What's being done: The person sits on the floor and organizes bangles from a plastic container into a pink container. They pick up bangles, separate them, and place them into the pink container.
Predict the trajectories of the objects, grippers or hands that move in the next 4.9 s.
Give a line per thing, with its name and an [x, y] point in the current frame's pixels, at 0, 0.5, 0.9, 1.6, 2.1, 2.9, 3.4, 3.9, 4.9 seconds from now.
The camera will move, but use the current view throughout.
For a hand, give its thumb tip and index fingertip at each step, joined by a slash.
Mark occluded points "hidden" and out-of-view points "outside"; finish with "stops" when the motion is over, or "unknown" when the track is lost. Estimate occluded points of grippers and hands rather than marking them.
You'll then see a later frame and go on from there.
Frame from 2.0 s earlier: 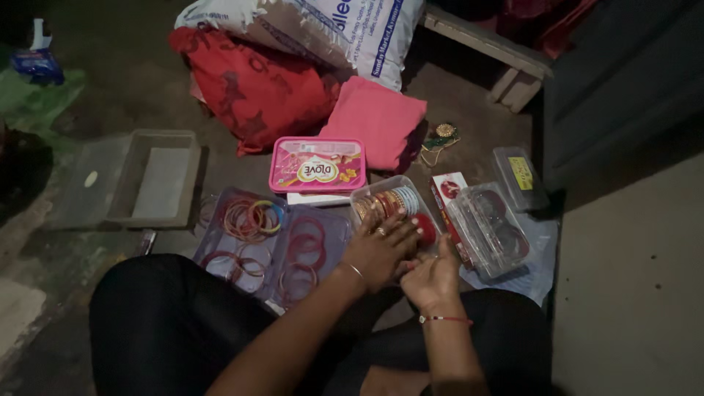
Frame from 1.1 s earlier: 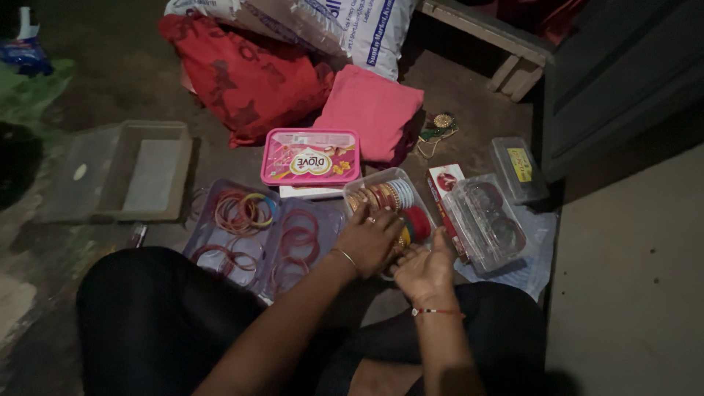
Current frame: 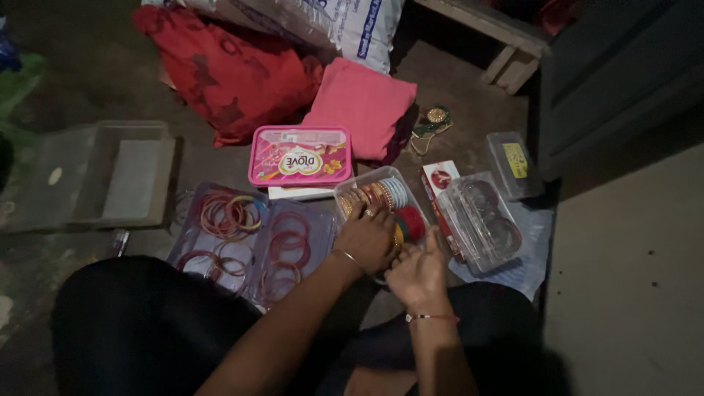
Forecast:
stack of red bangles: [286, 253] [286, 253] [286, 253] [354, 269] [358, 290] [323, 262] [362, 247] [415, 237] [355, 246]
left hand: [396, 248]/[390, 216] [292, 238]/[284, 231] [258, 232]/[252, 226] [286, 236]/[288, 229] [296, 233]/[294, 230] [309, 225]/[336, 254] [322, 238]/[335, 239] [308, 223]/[320, 227] [260, 226]/[255, 220]
right hand: [436, 228]/[401, 247] [418, 234]/[415, 227] [295, 288]/[307, 273] [346, 253]/[356, 230] [350, 281]/[360, 248] [323, 279]/[355, 230] [379, 249]/[387, 217] [451, 231]/[442, 224] [373, 238]/[363, 215]

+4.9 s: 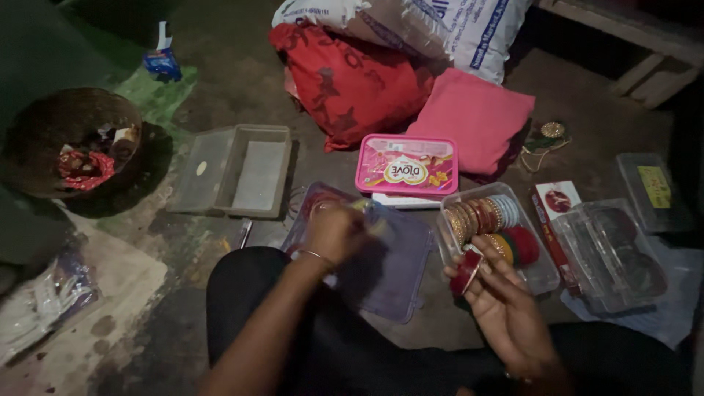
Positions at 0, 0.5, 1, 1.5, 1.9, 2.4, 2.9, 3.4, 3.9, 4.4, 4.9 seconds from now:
stack of red bangles: [465, 272] [457, 278] [453, 280] [453, 281] [462, 283] [464, 278] [452, 282] [463, 282] [485, 288] [548, 272] [537, 280]
bunch of red and gold bangles: [320, 202] [322, 203] [324, 203] [336, 217] [355, 219] [423, 286] [430, 292] [433, 278] [424, 264] [415, 259] [418, 264]
multicoloured bangle: [372, 221] [405, 266] stops
left hand: [366, 237]/[360, 230] [338, 216]/[336, 211] [337, 209]/[335, 209] [350, 226]/[328, 219] [364, 228]/[356, 225] [405, 240]/[429, 263] [411, 240]/[444, 270] [441, 275]/[449, 279] [435, 268]/[440, 271] [420, 254]/[426, 263] [417, 246]/[421, 263]
right hand: [486, 266]/[473, 239] [475, 275]/[465, 247] [474, 276]/[462, 251] [467, 281]/[458, 254] [462, 284]/[468, 254] [449, 290]/[495, 245] [440, 295]/[485, 245] [455, 293]/[486, 252] [501, 280]/[517, 253] [611, 270]/[577, 252] [588, 272]/[557, 257]

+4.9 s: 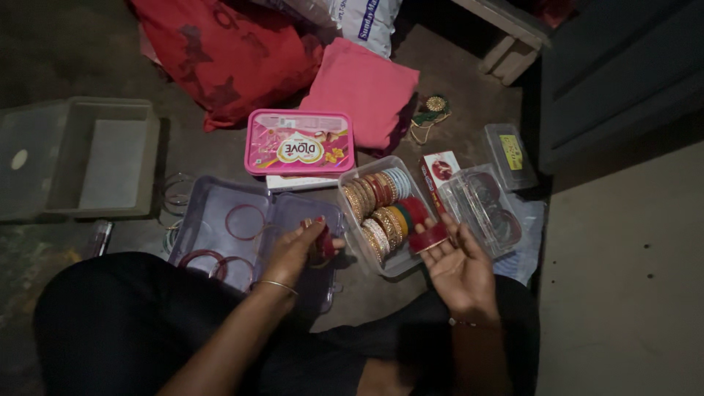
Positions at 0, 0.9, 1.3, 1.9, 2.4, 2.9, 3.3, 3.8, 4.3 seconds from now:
stack of red bangles: [428, 238] [419, 244] stops
bunch of red and gold bangles: [320, 241] [320, 242] [318, 241] [358, 247] [329, 226] [331, 228] [337, 230] [358, 240] [333, 229]
left hand: [319, 222]/[325, 238] [315, 222]/[324, 235] [316, 224]/[321, 236] [367, 268]/[375, 260] [345, 241]/[352, 231] [347, 244]/[355, 234] [354, 246]/[360, 235] [364, 250]/[371, 252] [345, 239]/[351, 242]
right hand: [466, 225]/[442, 215] [461, 225]/[440, 221] [484, 233]/[454, 232] [374, 257]/[369, 256] [463, 241]/[458, 237] [451, 238]/[446, 236] [444, 240]/[440, 240] [381, 270]/[382, 270] [443, 240]/[437, 239]

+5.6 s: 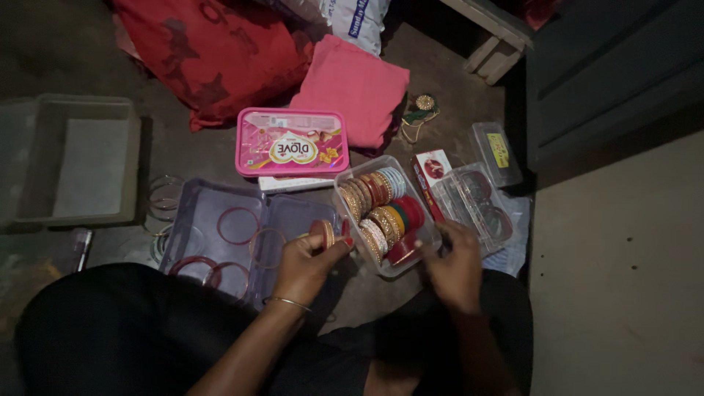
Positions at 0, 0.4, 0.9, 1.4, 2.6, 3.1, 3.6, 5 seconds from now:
stack of red bangles: [403, 249] [402, 250] [393, 260] [382, 263] stops
bunch of red and gold bangles: [328, 234] [326, 236] [333, 235] [339, 236] [343, 252] [342, 249] [381, 263] [408, 254]
left hand: [346, 244]/[350, 247] [347, 245]/[349, 250] [348, 247]/[351, 248] [365, 259]/[343, 227] [361, 251]/[349, 248] [361, 248]/[347, 250] [372, 265]/[380, 274] [355, 242]/[359, 235]
right hand: [417, 244]/[436, 225] [433, 253]/[425, 230] [415, 263]/[405, 242] [386, 283]/[402, 233] [386, 271]/[388, 251] [399, 270]/[395, 245] [396, 273]/[395, 241] [416, 262]/[410, 246]

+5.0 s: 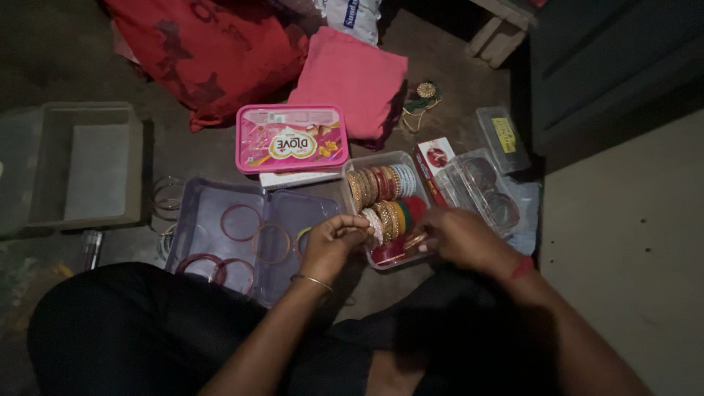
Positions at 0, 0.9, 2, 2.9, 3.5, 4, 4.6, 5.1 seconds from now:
bunch of red and gold bangles: [416, 241] [414, 242] [405, 258] [427, 218] [415, 234] [417, 237] [414, 241] [411, 244]
left hand: [362, 231]/[366, 224] [365, 237]/[365, 229] [392, 255]/[391, 245] [424, 206]/[433, 192] [410, 236]/[418, 209] [412, 244]/[426, 229] [410, 247]/[411, 246] [408, 249]/[410, 244]
right hand: [424, 249]/[417, 232] [420, 241]/[426, 241] [422, 263]/[412, 243] [451, 227]/[449, 214] [431, 244]/[431, 228] [443, 236]/[437, 217] [436, 240]/[430, 224] [430, 239]/[428, 228]

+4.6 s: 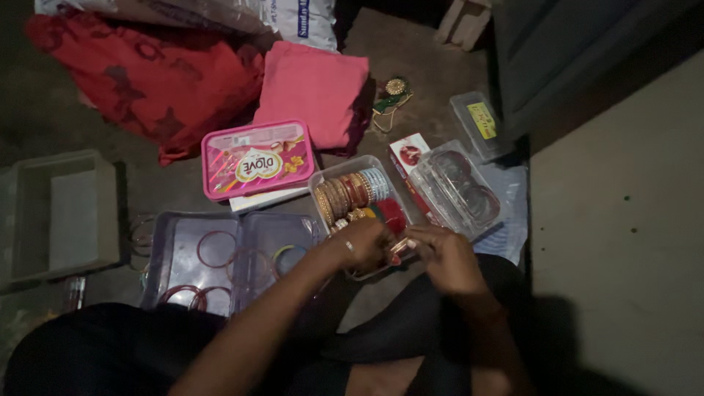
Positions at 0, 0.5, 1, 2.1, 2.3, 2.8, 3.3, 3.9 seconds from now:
dark maroon bangles: [195, 298] [195, 298] [195, 298] [195, 298] [195, 298] hidden hidden [215, 260]
left hand: [392, 257]/[394, 255] [391, 258]/[394, 252] [401, 250]/[397, 242] [304, 218]/[304, 208] [259, 217]/[261, 203] [158, 255]/[159, 249] [200, 293]/[193, 283] [210, 256]/[198, 257]
right hand: [415, 247]/[408, 231] [410, 246]/[408, 235] [405, 245]/[406, 240] [406, 244]/[407, 234] [400, 244]/[404, 241] [395, 239]/[398, 228] [416, 240]/[416, 237] [458, 223]/[466, 223]

